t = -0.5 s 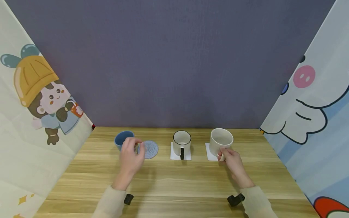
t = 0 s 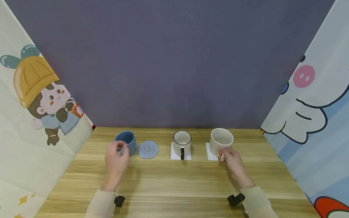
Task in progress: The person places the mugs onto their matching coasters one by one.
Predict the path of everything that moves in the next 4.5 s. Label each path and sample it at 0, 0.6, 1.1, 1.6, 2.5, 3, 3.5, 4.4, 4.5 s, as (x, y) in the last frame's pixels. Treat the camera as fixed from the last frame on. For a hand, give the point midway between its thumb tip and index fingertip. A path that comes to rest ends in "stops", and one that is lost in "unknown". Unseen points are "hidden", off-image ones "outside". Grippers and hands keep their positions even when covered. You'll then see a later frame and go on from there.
right hand: (223, 152) (223, 152) (223, 152) (223, 152) (225, 153) (226, 152) (218, 146) (193, 139) (192, 139)

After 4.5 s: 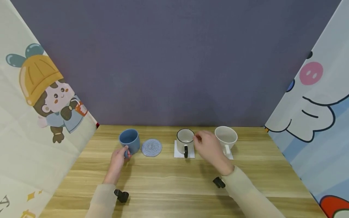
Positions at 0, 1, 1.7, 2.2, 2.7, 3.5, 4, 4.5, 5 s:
right hand: (195, 138) (176, 138) (167, 137) (162, 138) (160, 140) (158, 148) (156, 150) stops

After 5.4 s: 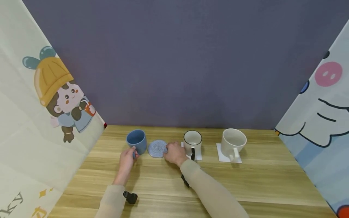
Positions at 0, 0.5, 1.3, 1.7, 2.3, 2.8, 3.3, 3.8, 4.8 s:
blue mug: (137, 142) (137, 143) (141, 140) (144, 139) (147, 140) (152, 141) (155, 141) stops
left hand: (136, 151) (135, 152) (140, 148) (142, 149) (146, 150) (151, 150) (155, 150) (155, 149) (158, 149)

